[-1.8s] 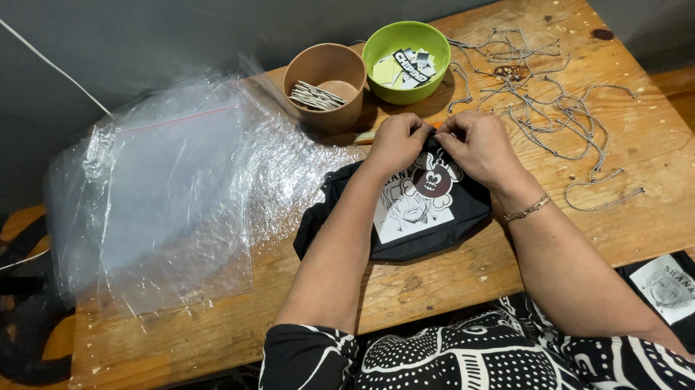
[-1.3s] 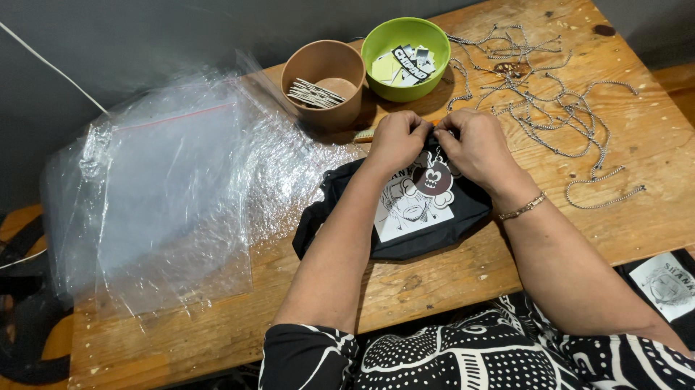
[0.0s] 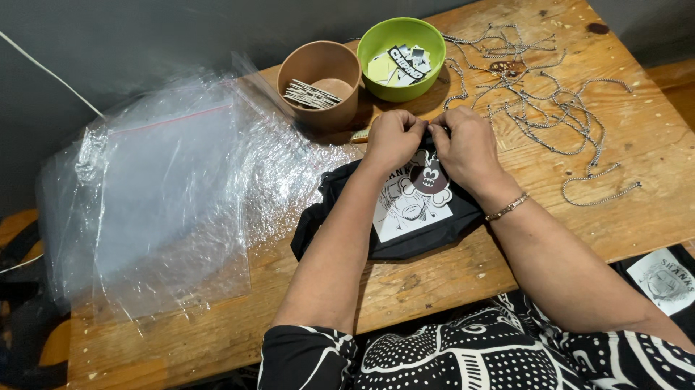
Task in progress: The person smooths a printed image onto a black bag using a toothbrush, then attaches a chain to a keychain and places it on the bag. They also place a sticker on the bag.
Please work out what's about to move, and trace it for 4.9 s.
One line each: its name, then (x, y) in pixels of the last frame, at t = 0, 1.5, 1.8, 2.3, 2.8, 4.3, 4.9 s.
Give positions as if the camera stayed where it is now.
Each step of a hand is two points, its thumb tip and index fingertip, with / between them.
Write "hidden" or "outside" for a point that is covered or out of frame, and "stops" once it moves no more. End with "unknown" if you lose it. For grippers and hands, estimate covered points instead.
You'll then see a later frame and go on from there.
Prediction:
skull and crossbones keychain: (430, 178) (423, 181) (424, 181) (421, 181) (422, 182) (425, 164) (425, 159)
left hand: (416, 124)/(422, 133) (416, 132)/(415, 141) (417, 133)/(416, 141) (415, 132)/(416, 139) (414, 133)/(413, 142) (429, 115)/(423, 129) (433, 126)/(437, 113)

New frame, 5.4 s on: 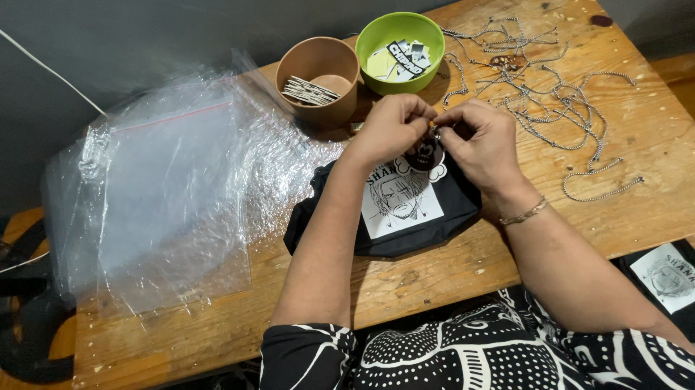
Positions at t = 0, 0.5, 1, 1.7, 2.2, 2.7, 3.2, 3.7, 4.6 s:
skull and crossbones keychain: (425, 153) (427, 160) (427, 157) (425, 159) (424, 157) (425, 162) (426, 167) (424, 153) (428, 179)
left hand: (425, 122)/(436, 121) (434, 115)/(429, 124) (421, 106)/(423, 114) (432, 111)/(438, 111) (428, 126)/(429, 124) (429, 136)/(432, 118) (429, 124)/(433, 127) (417, 110)/(419, 107) (398, 188)/(399, 154)
right hand: (442, 126)/(434, 119) (430, 119)/(434, 119) (438, 119)/(444, 113) (433, 126)/(433, 119) (437, 123)/(438, 119) (437, 128)/(438, 118) (437, 121)/(436, 119) (424, 162)/(440, 135) (440, 201)/(443, 187)

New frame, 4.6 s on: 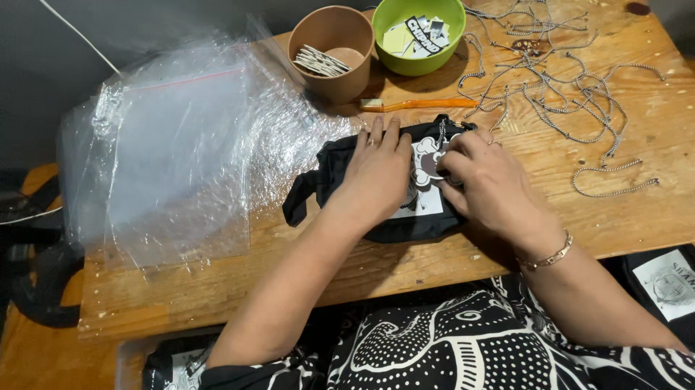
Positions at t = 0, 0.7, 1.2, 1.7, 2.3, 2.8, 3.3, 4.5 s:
black pouch with printed portrait: (404, 182) (408, 177) (405, 172) (404, 173) (412, 173) (411, 172) (410, 172) (407, 167)
skull and crossbones keychain: (434, 163) (441, 150) (432, 148) (434, 152) (425, 145) stops
black and white CHIPIND sticker: (421, 36) (421, 36) (421, 36) (421, 36) (421, 36) (417, 32) (417, 8) (402, 191)
left hand: (402, 168)/(407, 134) (415, 174)/(391, 155) (412, 170)/(397, 142) (406, 168)/(392, 142) (420, 174)/(406, 135) (420, 174)/(406, 134) (419, 173)/(406, 135) (376, 139)/(386, 122)
right hand: (443, 184)/(447, 171) (436, 212)/(435, 207) (430, 186)/(431, 141) (433, 192)/(425, 164) (409, 27)/(439, 54) (416, 46)/(436, 29) (417, 6)/outside (407, 191)/(407, 181)

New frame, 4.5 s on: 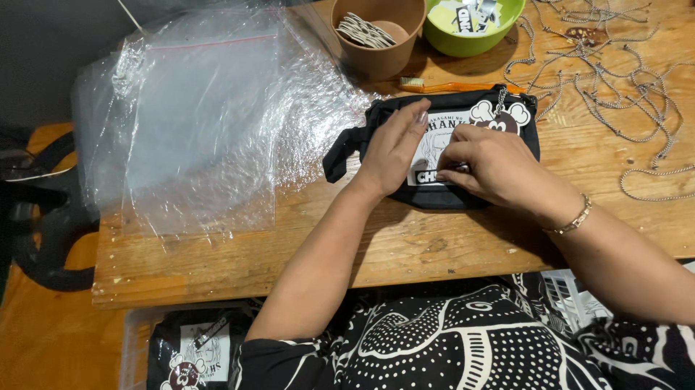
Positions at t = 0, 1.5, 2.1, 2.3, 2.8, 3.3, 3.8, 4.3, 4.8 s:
black pouch with printed portrait: (447, 152) (447, 146) (455, 155) (460, 155) (458, 155) (477, 161) stops
skull and crossbones keychain: (500, 122) (500, 122) (516, 137) (528, 145) (557, 139) (642, 155) stops
clear plastic bag: (203, 135) (203, 135) (203, 135) (203, 135) (203, 135) (203, 135) (206, 134) (212, 137) (232, 141)
left hand: (422, 119)/(429, 102) (419, 173)/(419, 169) (450, 146)/(432, 113) (448, 144)/(431, 115) (457, 154)/(432, 119) (361, 105)/(354, 109) (311, 120)/(272, 87) (304, 123)/(295, 123) (311, 119)/(303, 114)
right hand: (444, 177)/(444, 167) (455, 171)/(459, 165) (483, 116)/(490, 99) (494, 116)/(509, 103) (467, 119)/(473, 93) (526, 122)/(535, 132) (487, 125)/(516, 123) stops

